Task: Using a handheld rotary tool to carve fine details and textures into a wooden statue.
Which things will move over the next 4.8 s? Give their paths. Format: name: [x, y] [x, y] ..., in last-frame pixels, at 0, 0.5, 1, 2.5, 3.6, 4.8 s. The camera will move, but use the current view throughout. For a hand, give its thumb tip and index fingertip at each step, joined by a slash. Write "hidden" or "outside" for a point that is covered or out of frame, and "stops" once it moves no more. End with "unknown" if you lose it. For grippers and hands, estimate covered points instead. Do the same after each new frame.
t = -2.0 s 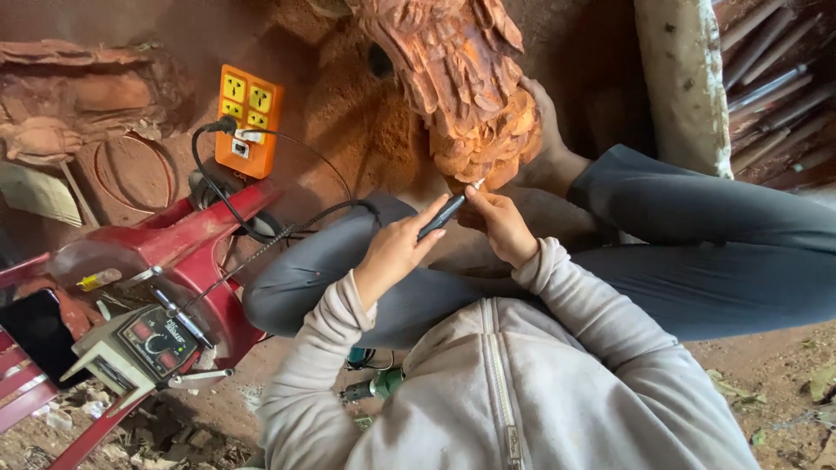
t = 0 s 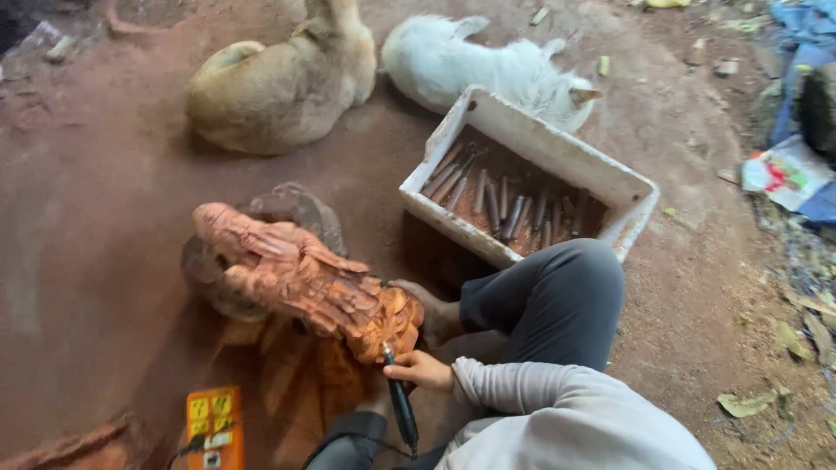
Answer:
black handheld rotary carving tool: [401, 405] [411, 401] [414, 395] [416, 391] [391, 434] [392, 396]
right hand: [388, 372]/[394, 382] [405, 366]/[411, 378] [399, 360]/[406, 371] [401, 357]/[407, 368] [394, 424]/[405, 426] [387, 407]/[401, 406]

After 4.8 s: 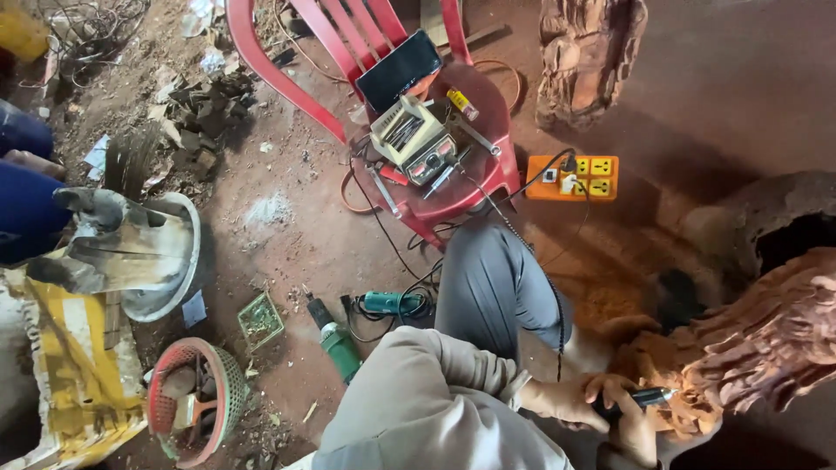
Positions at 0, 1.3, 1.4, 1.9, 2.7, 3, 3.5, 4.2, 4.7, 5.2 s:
black handheld rotary carving tool: [630, 401] [603, 371] [594, 357] [606, 360] [603, 356] [603, 355] [606, 357] [613, 366] [622, 360] [611, 375]
left hand: [601, 428]/[625, 397] [568, 378]/[559, 374] [566, 374]/[555, 371] [566, 362]/[557, 360] [563, 358]/[555, 356] [563, 358]/[555, 357] [566, 361]/[557, 356] [579, 370]/[567, 368] [588, 370]/[573, 364] [578, 393]/[558, 387]
right hand: [613, 386]/[611, 401] [677, 384]/[657, 367] [665, 374]/[649, 361] [683, 386]/[670, 370] [674, 378]/[662, 367] [675, 377]/[662, 366] [683, 382]/[671, 363] [689, 387]/[676, 374] [628, 358]/[605, 355] [615, 364]/[593, 366]

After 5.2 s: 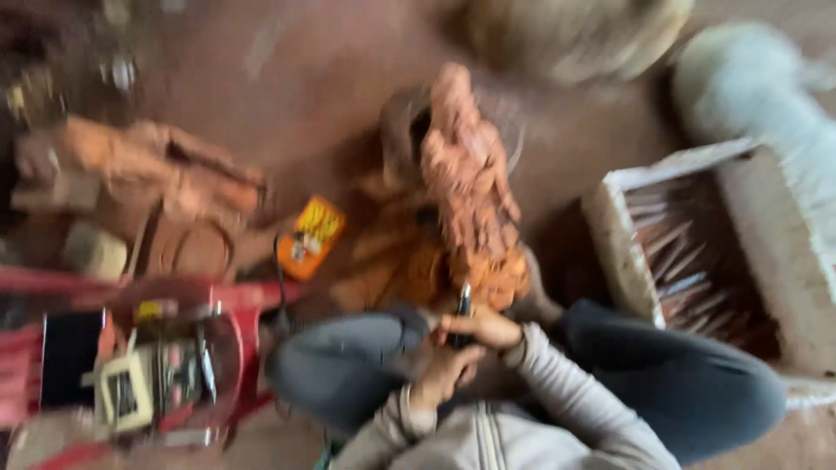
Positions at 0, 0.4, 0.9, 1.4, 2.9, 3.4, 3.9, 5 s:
black handheld rotary carving tool: [462, 320] [454, 300] [470, 303] [479, 299] [464, 311] [476, 312] [473, 307] [507, 308]
left hand: [477, 348]/[468, 363] [479, 324]/[466, 340] [484, 333]/[475, 343] [487, 325]/[483, 333] [482, 340]/[476, 359] [490, 340]/[486, 353] [492, 335]/[487, 355] [522, 341]/[514, 340]
right hand: [444, 322]/[443, 338] [478, 276]/[458, 265] [477, 260]/[469, 267] [493, 260]/[484, 262] [545, 263]/[533, 240] unknown

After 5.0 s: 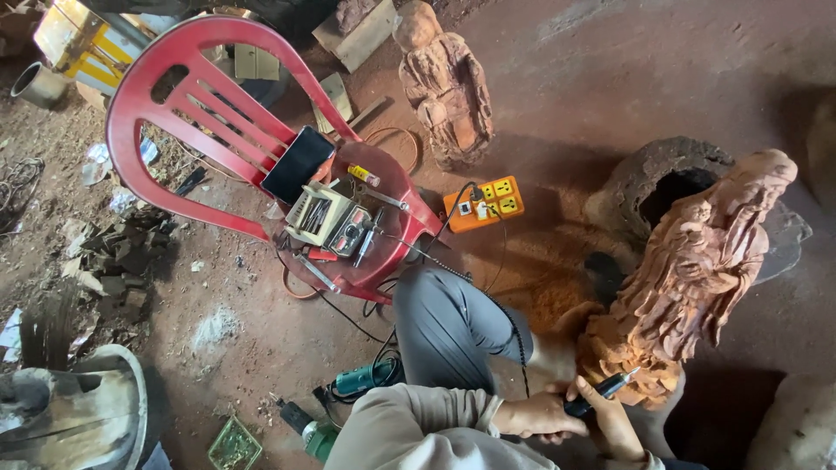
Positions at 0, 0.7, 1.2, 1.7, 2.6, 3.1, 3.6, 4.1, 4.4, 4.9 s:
black handheld rotary carving tool: [594, 394] [594, 407] [597, 403] [598, 385] [611, 406] [606, 407] [608, 409] [644, 371] [644, 376] [589, 392]
left hand: [582, 430]/[571, 419] [583, 448]/[566, 440] [584, 442]/[576, 438] [585, 424]/[568, 424] [544, 436]/[528, 410] outside outside outside outside [466, 295]/[478, 283]
right hand: [582, 378]/[573, 398] [636, 384]/[596, 367] [647, 374]/[627, 370] [597, 370]/[578, 373] [636, 373]/[621, 393] [635, 373]/[617, 395] [637, 376]/[622, 394] [624, 437]/[612, 454] [625, 425]/[612, 441] [618, 362]/[600, 381]

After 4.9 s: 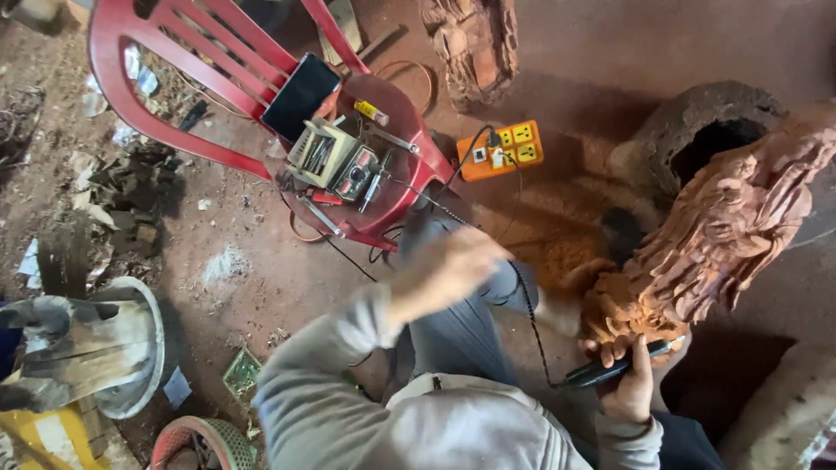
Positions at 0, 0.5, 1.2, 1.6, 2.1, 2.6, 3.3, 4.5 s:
black handheld rotary carving tool: [610, 366] [589, 353] [566, 349] [560, 347] [558, 347] [559, 351] [550, 329] [561, 303]
left hand: [486, 266]/[500, 255] [361, 168]/[367, 160] [369, 158]/[380, 146] [370, 156]/[380, 144] [373, 151]/[378, 143] [382, 150]/[380, 158] [533, 342]/[538, 307] [559, 311]/[581, 305]
right hand: [644, 338]/[623, 356] [632, 330]/[609, 345] [596, 326]/[573, 339] [589, 324]/[566, 337] [585, 323]/[564, 336] [586, 321]/[563, 339] [581, 314]/[548, 319] [580, 310]/[553, 301]

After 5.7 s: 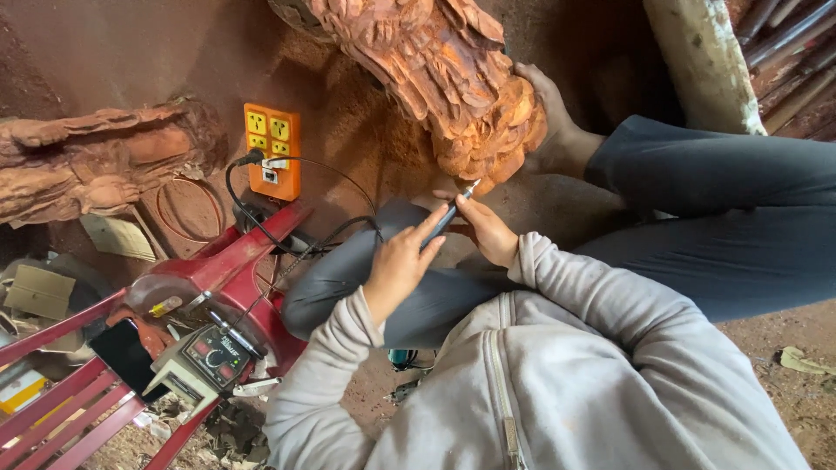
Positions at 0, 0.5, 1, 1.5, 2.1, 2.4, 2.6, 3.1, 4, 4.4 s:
black handheld rotary carving tool: [441, 219] [447, 222] [437, 221] [435, 219] [482, 234] [493, 227] [504, 231] [510, 236] [445, 233] [412, 208]
left hand: [442, 241]/[447, 206] [450, 241]/[454, 206] [437, 238]/[445, 204] [433, 236]/[442, 205] [490, 255]/[474, 213] [503, 245]/[480, 208] [518, 248]/[495, 213] [521, 247]/[495, 215] [437, 255]/[440, 223] [411, 221]/[422, 196]
right hand: [457, 195]/[437, 203] [464, 193]/[443, 202] [455, 193]/[433, 201] [453, 191]/[431, 201] [479, 196]/[478, 217] [487, 187]/[492, 214] [489, 188]/[503, 211] [489, 190]/[506, 212] [453, 207]/[457, 224] [441, 192]/[423, 200]

